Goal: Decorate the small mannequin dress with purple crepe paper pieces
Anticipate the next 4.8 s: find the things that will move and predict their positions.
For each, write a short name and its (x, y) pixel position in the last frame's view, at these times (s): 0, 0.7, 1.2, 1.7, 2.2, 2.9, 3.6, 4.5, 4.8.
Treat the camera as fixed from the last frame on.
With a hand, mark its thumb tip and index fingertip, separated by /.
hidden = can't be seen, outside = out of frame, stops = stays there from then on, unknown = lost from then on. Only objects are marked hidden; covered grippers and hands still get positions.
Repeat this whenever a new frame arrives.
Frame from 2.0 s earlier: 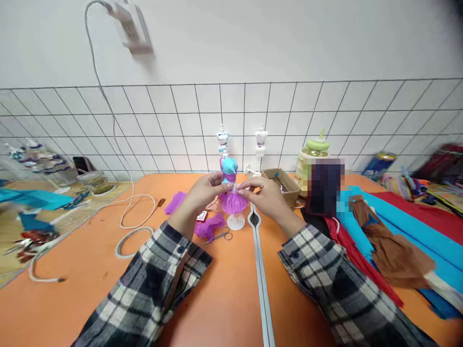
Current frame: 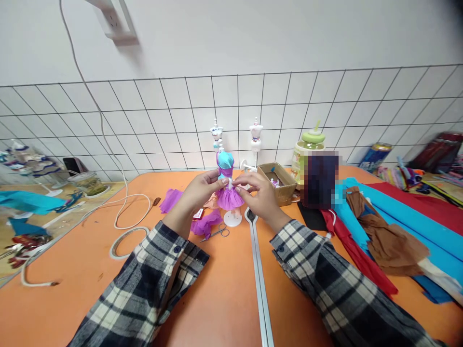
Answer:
white tape roll: (129, 243) (129, 243) (129, 243) (129, 243) (129, 243) (129, 243) (134, 241) (203, 263) (208, 269)
left hand: (233, 181)/(235, 174) (234, 179)/(234, 172) (244, 190)/(237, 175) (236, 186)/(232, 176) (227, 189)/(227, 176) (198, 222)/(200, 220) (148, 249)/(140, 245) (214, 258)/(208, 255) (219, 285)/(200, 277)
right hand: (238, 188)/(233, 186) (249, 191)/(246, 192) (230, 198)/(237, 192) (240, 193)/(239, 198) (236, 216)/(235, 218) (236, 226)/(229, 225) (231, 260)/(225, 261) (226, 250)/(229, 259) (236, 261)/(233, 260)

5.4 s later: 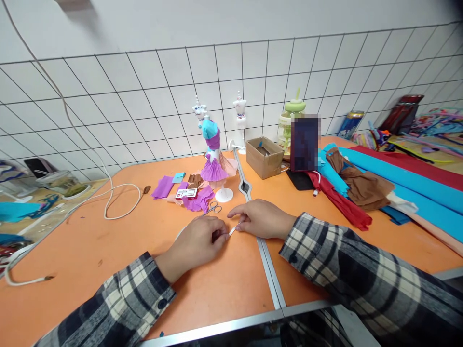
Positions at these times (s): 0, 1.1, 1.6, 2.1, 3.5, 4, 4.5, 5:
white tape roll: hidden (197, 256) (178, 237) (197, 265) hidden (140, 220) stops
left hand: (226, 235)/(222, 241) (221, 238)/(219, 236) (223, 236)/(224, 239) (232, 233)/(238, 235) unknown
right hand: (237, 228)/(228, 216) (226, 232)/(228, 235) (219, 235)/(210, 242) (231, 217)/(214, 204) (234, 208)/(224, 196) (236, 215)/(220, 199) (236, 215)/(216, 203) (234, 222)/(213, 208)

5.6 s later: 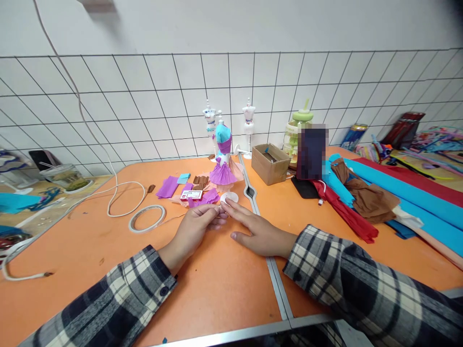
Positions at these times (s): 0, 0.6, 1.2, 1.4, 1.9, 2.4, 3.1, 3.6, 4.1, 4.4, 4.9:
left hand: (222, 207)/(224, 211) (222, 209)/(225, 210) (227, 212)/(227, 211) (227, 213)/(227, 212) (226, 214)/(227, 215) (231, 224)/(231, 232) (230, 237)/(226, 246) (234, 227)/(235, 235) (234, 230)/(234, 240) (233, 229)/(232, 239) (230, 229)/(230, 236)
right hand: (232, 237)/(221, 204) (231, 238)/(222, 204) (238, 232)/(220, 206) (237, 234)/(220, 207) (232, 233)/(220, 209) (236, 221)/(234, 223) (238, 230)/(236, 232) (239, 224)/(237, 227) (238, 229)/(238, 229) stops

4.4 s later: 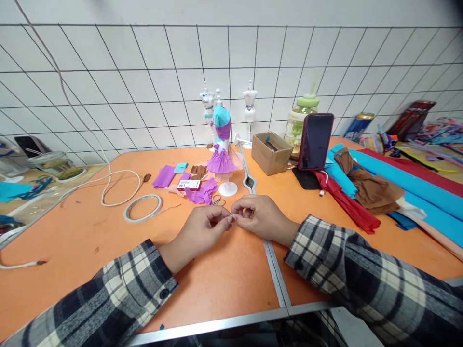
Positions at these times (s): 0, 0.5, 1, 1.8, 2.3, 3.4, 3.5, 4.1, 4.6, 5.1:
left hand: (231, 219)/(229, 229) (228, 220)/(227, 227) (233, 212)/(228, 220) (227, 207)/(223, 216) (231, 211)/(227, 221) (235, 213)/(233, 217) (234, 214)/(232, 217) (228, 211)/(231, 219) (218, 199)/(217, 206) (221, 212)/(224, 204)
right hand: (235, 218)/(234, 220) (233, 218)/(235, 217) (232, 212)/(233, 212) (232, 214)/(227, 208) (236, 210)/(236, 212) (239, 205)/(238, 207) (239, 205)/(238, 206) (243, 203)/(229, 194) (241, 200)/(238, 201) (230, 198)/(231, 201)

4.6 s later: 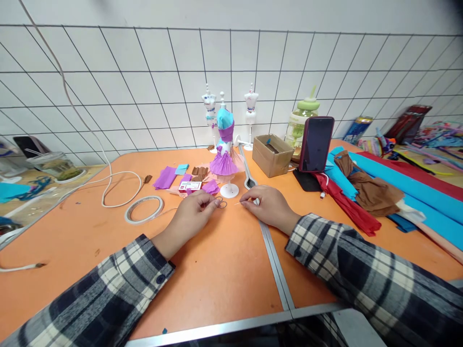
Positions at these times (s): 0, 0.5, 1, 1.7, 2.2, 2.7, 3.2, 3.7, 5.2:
purple crepe paper piece: hidden hidden hidden hidden hidden hidden hidden (204, 193) (196, 201)
left hand: (220, 201)/(219, 208) (223, 214)/(226, 206) (226, 213)/(228, 207) (222, 210)/(223, 211) (218, 200)/(222, 197) (210, 199)/(211, 199) (196, 199)/(196, 192) (185, 190)/(188, 190) (185, 188)/(182, 178)
right hand: (243, 202)/(240, 203) (232, 200)/(233, 203) (241, 198)/(235, 197) (261, 181)/(257, 184) (281, 146)/(277, 148) (282, 143)/(282, 143) (217, 204)/(208, 198) (225, 210)/(213, 206) (202, 195)/(198, 192)

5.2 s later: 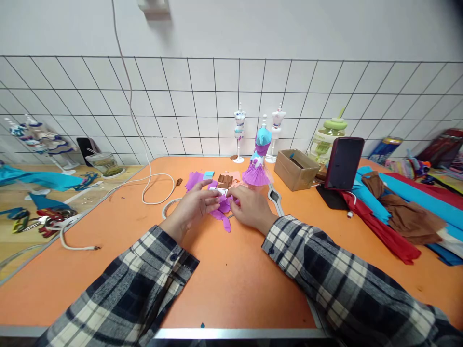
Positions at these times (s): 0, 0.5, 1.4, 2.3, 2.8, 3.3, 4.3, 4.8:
purple crepe paper piece: (224, 205) (223, 204) (222, 207) (259, 219) (259, 225) (256, 222) stops
left hand: (220, 192)/(215, 183) (210, 202)/(209, 180) (210, 187)/(201, 170) (250, 227)/(256, 200) (257, 234)/(264, 206) (253, 237)/(262, 205) (254, 231)/(262, 207) (257, 232)/(264, 213)
right hand: (231, 200)/(227, 197) (228, 208)/(229, 210) (228, 203)/(222, 203) (270, 218)/(264, 209) (271, 230)/(266, 233) (267, 230)/(264, 231) (264, 228)/(263, 233) (264, 228)/(263, 233)

